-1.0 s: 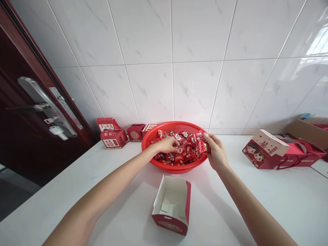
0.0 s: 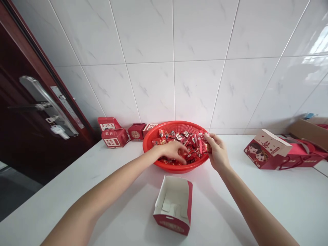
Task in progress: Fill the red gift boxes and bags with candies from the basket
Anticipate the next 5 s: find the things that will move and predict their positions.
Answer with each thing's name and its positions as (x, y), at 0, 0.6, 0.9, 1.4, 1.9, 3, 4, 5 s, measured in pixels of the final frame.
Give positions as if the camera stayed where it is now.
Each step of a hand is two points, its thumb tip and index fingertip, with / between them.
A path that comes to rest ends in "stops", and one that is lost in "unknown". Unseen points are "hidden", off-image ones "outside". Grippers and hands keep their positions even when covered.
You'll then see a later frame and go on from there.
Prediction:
red gift box with round gold emblem: (174, 206) (174, 206) (174, 206) (174, 206) (174, 206) (174, 206) (176, 224) (177, 224)
handful of red wrapped candies: (202, 143) (202, 144) (202, 144) (202, 145) (202, 144) (189, 159) (186, 212) (185, 218)
left hand: (181, 160)/(186, 157) (183, 158)/(180, 161) (180, 146)/(178, 150) (191, 164)/(190, 163) (186, 139)/(186, 136) (170, 143)/(167, 145) outside/(167, 204) outside/(173, 205)
right hand: (204, 133)/(203, 137) (204, 133)/(203, 137) (204, 133)/(204, 136) (203, 133)/(203, 136) (204, 132)/(203, 137) (185, 149)/(187, 151) (174, 206)/(179, 207) (179, 212)/(182, 224)

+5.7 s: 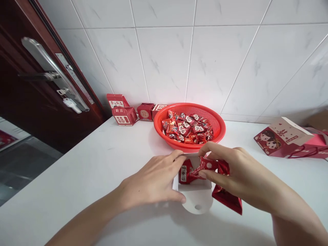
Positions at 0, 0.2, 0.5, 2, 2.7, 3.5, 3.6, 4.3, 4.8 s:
red gift box with round gold emblem: (194, 184) (196, 191) (197, 190) hidden (194, 185) (190, 181) (191, 178) (191, 174) (192, 174)
handful of red wrapped candies: (208, 176) (203, 181) (199, 183) (187, 185) (192, 181) (192, 181) (192, 181) (192, 181) hidden
right hand: (203, 170)/(203, 170) (202, 175)/(202, 183) (207, 175)/(198, 182) (195, 189)/(194, 200) (204, 172)/(204, 189) (212, 180)/(196, 171) (212, 178)/(197, 167) (201, 199)/(198, 178) (202, 186)/(195, 173)

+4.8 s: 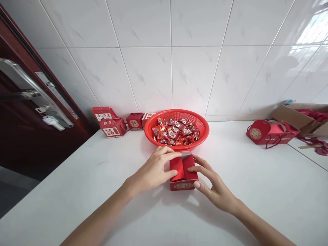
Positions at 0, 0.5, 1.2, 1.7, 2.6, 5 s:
red gift box with round gold emblem: (183, 174) (187, 178) (190, 174) (196, 172) (245, 133) (251, 133)
red gift box with rope handles and printed characters: (113, 127) (113, 127) (113, 127) (113, 127) (113, 127) (168, 174)
left hand: (175, 170)/(184, 156) (184, 170)/(184, 171) (189, 174)/(186, 169) (193, 172)/(193, 164) (186, 173)/(190, 168) (154, 167)/(166, 171)
right hand: (193, 182)/(187, 172) (197, 173)/(192, 169) (189, 189)/(191, 167) (194, 183)/(193, 164) (244, 132)/(247, 127) unknown

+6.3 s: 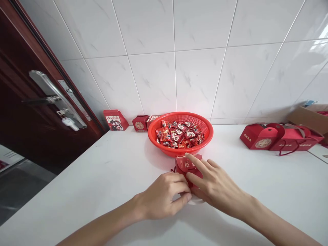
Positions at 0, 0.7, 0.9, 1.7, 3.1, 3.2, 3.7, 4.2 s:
red gift box with rope handles and printed characters: (188, 174) (197, 165) (198, 165) (200, 171) (180, 185) stops
left hand: (189, 194)/(191, 201) (199, 182)/(200, 187) (203, 179)/(200, 185) (210, 180)/(196, 184) (177, 174)/(181, 163) (178, 167)/(181, 161) (195, 136)/(200, 138) (187, 135)/(189, 133)
right hand: (192, 178)/(194, 182) (213, 170)/(211, 173) (211, 170)/(212, 171) (222, 172)/(222, 182) (199, 175)/(208, 184) (197, 168)/(208, 178) (190, 165)/(202, 170) (190, 167)/(201, 172)

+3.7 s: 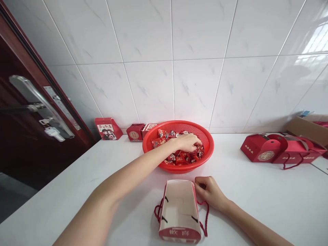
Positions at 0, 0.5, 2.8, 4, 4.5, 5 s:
left hand: (195, 148)/(200, 151) (186, 146)/(188, 144) (180, 145)/(181, 139) (183, 143)/(183, 141) (175, 140)/(169, 144) (166, 135)/(166, 139)
right hand: (190, 183)/(204, 190) (191, 186)/(203, 192) (193, 187)/(203, 192) (194, 136)/(200, 140) (195, 139)/(199, 140) (194, 140)/(194, 141)

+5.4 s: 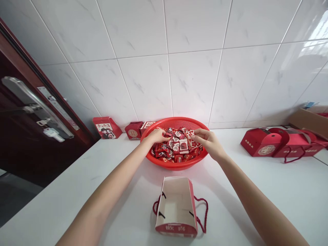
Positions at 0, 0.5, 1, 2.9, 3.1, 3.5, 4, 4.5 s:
handful of red and white wrapped candies: (192, 137) (192, 137) (196, 130) (198, 131) stops
single red and white wrapped candy: hidden hidden hidden hidden (175, 139) (177, 136) (186, 134) (187, 135)
left hand: (168, 141)/(165, 140) (171, 144)/(170, 140) (190, 130)/(189, 125) unknown
right hand: (190, 136)/(192, 138) (190, 136)/(191, 137) (196, 128)/(196, 131) (196, 128)/(198, 129) (196, 128)/(197, 130) (196, 128)/(197, 130) (196, 127)/(196, 127) (193, 129)/(195, 131)

